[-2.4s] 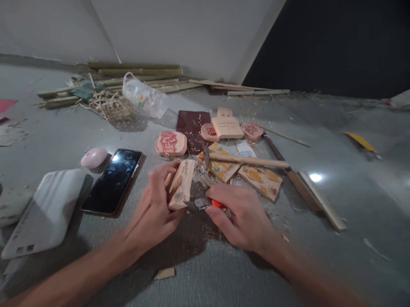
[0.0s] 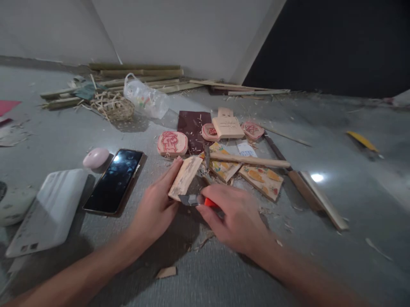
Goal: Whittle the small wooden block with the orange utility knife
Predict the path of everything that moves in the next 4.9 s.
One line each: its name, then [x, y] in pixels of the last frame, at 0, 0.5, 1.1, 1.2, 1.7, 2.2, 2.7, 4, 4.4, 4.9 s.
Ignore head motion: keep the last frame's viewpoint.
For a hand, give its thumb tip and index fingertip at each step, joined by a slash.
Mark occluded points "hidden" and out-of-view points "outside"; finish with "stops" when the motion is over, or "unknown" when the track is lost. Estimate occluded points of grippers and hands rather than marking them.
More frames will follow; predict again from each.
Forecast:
orange utility knife: [207, 201] [207, 198] [213, 188] [215, 188] [208, 201] [211, 194] [208, 200] [209, 195] [213, 190] [214, 190]
right hand: [200, 206]/[205, 210] [200, 200]/[207, 204] [206, 189]/[210, 192] [207, 190]/[210, 194] [201, 204]/[207, 209] [206, 193]/[210, 197] [200, 203]/[206, 207] [202, 198]/[207, 203] [206, 191]/[209, 195] [206, 193]/[209, 194]

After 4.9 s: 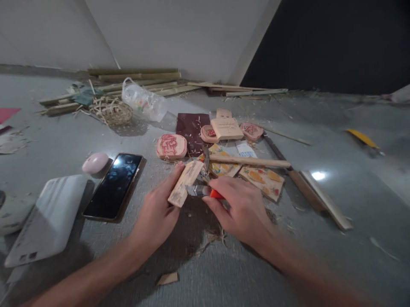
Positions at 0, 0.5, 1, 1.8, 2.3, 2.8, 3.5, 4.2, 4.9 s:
small wooden block: [186, 182] [184, 186] [199, 202] [196, 194] [195, 195] [195, 195] [195, 195] [194, 210] [183, 193]
orange utility knife: [214, 193] [224, 182] [228, 200] [230, 201] [230, 201] [230, 201] [230, 201] [226, 204] [223, 190]
left hand: [179, 196]/[185, 165] [189, 196]/[196, 173] [189, 216]/[204, 182] [137, 174]/[121, 149] [131, 164]/[126, 154] [137, 162]/[130, 154] [136, 164]/[132, 154] [186, 228]/[218, 177] [201, 217]/[197, 161]
right hand: [206, 196]/[209, 196] [218, 184]/[221, 184] [212, 197]/[208, 186] [219, 194]/[210, 187] [217, 194]/[211, 188] [218, 195]/[211, 188] [217, 196]/[211, 189] [216, 196]/[203, 190] [212, 195]/[214, 188]

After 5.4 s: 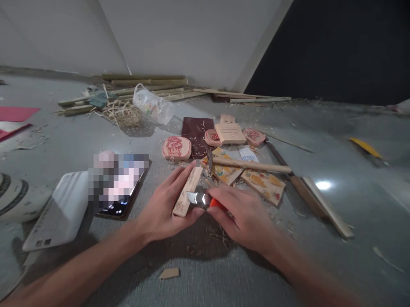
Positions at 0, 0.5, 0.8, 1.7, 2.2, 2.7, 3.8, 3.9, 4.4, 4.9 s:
small wooden block: [187, 191] [188, 187] [186, 187] [188, 182] [183, 183] [179, 174] [182, 173] [182, 173] [181, 176] [179, 176]
orange utility knife: [213, 202] [213, 199] [208, 202] [210, 200] [206, 192] [203, 185] [204, 183] [204, 183] [205, 183] [202, 188]
left hand: [202, 209]/[198, 163] [199, 199]/[199, 166] [206, 203]/[200, 168] [209, 201]/[199, 163] [202, 187]/[195, 162] [197, 182]/[189, 156] [201, 178]/[193, 153] [200, 177]/[193, 153] [197, 179]/[196, 159] [197, 183]/[192, 155]
right hand: [208, 207]/[207, 199] [208, 204]/[205, 197] [205, 205]/[201, 199] [208, 205]/[202, 198] [206, 196]/[201, 185] [200, 189]/[197, 191] [204, 188]/[208, 196] [204, 188]/[207, 195] [205, 186]/[205, 187] [202, 191]/[198, 191]

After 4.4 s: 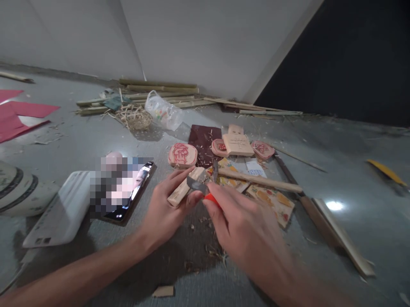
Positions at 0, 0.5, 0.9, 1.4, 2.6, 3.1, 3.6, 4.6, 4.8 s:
orange utility knife: [209, 196] [206, 200] [210, 194] [211, 199] [213, 202] [212, 201] [212, 201] [217, 189] [215, 193]
right hand: [210, 199]/[209, 199] [206, 205]/[202, 203] [210, 199]/[210, 199] [209, 203]/[215, 214] [213, 206]/[219, 216] [211, 205]/[218, 217] [211, 206]/[212, 202] [217, 192]/[218, 195] [214, 197]/[217, 203]

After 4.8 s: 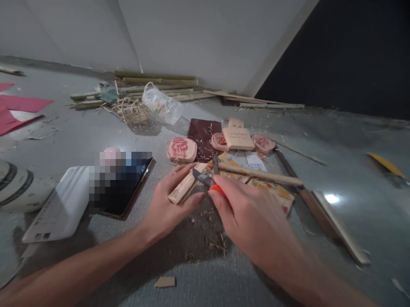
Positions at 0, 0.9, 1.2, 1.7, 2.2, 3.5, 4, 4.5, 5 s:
white lidded paper cup: [20, 188] [20, 188] [20, 188] [20, 188] [20, 188] [20, 188] [71, 176] [116, 167] [156, 158]
right hand: [214, 191]/[218, 197] [214, 195]/[221, 205] [214, 195]/[222, 207] [214, 195]/[221, 205] [214, 195]/[222, 205] [214, 194]/[215, 194] [214, 194]/[220, 201] stops

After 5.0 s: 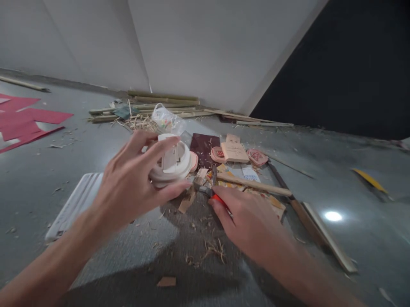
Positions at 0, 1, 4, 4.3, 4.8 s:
white lidded paper cup: [168, 166] [164, 172] [222, 273] [211, 262] [146, 180]
left hand: [183, 177]/[177, 140] [169, 137]/[172, 120] unknown
right hand: [215, 199]/[217, 205] [217, 199]/[217, 205] [215, 197]/[214, 198] [216, 196]/[214, 197] [218, 196]/[218, 203]

